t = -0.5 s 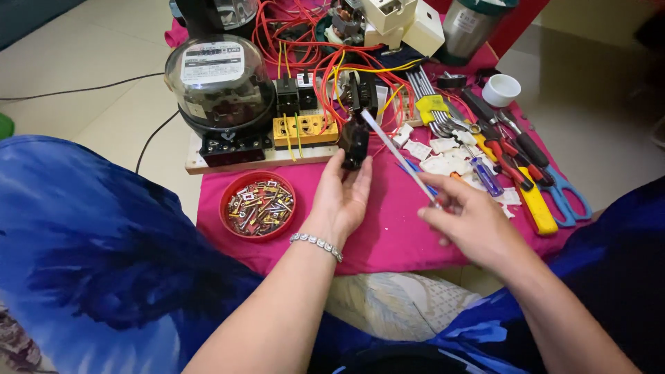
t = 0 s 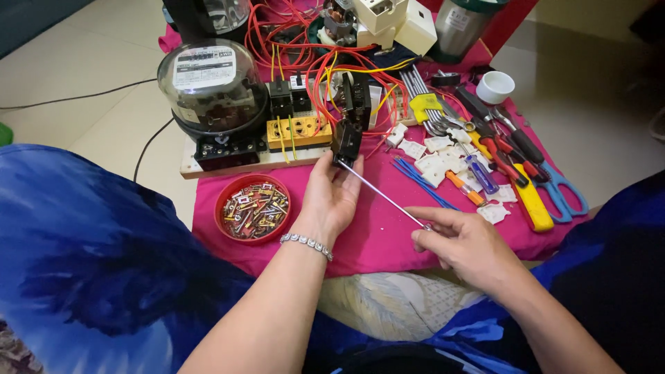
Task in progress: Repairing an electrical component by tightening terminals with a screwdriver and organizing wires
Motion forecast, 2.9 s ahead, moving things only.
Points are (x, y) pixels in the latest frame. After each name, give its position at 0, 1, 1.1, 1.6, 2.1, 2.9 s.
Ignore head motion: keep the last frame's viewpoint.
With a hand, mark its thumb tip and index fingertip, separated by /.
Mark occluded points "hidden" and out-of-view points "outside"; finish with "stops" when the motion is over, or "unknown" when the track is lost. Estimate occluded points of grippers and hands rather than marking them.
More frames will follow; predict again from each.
left hand: (326, 150)/(337, 157) (336, 148)/(344, 142) (338, 150)/(345, 143) (335, 146)/(334, 142) (331, 146)/(329, 143) (328, 147)/(326, 145)
right hand: (421, 239)/(409, 214) (419, 228)/(399, 223) (417, 233)/(397, 222) (415, 232)/(402, 213) stops

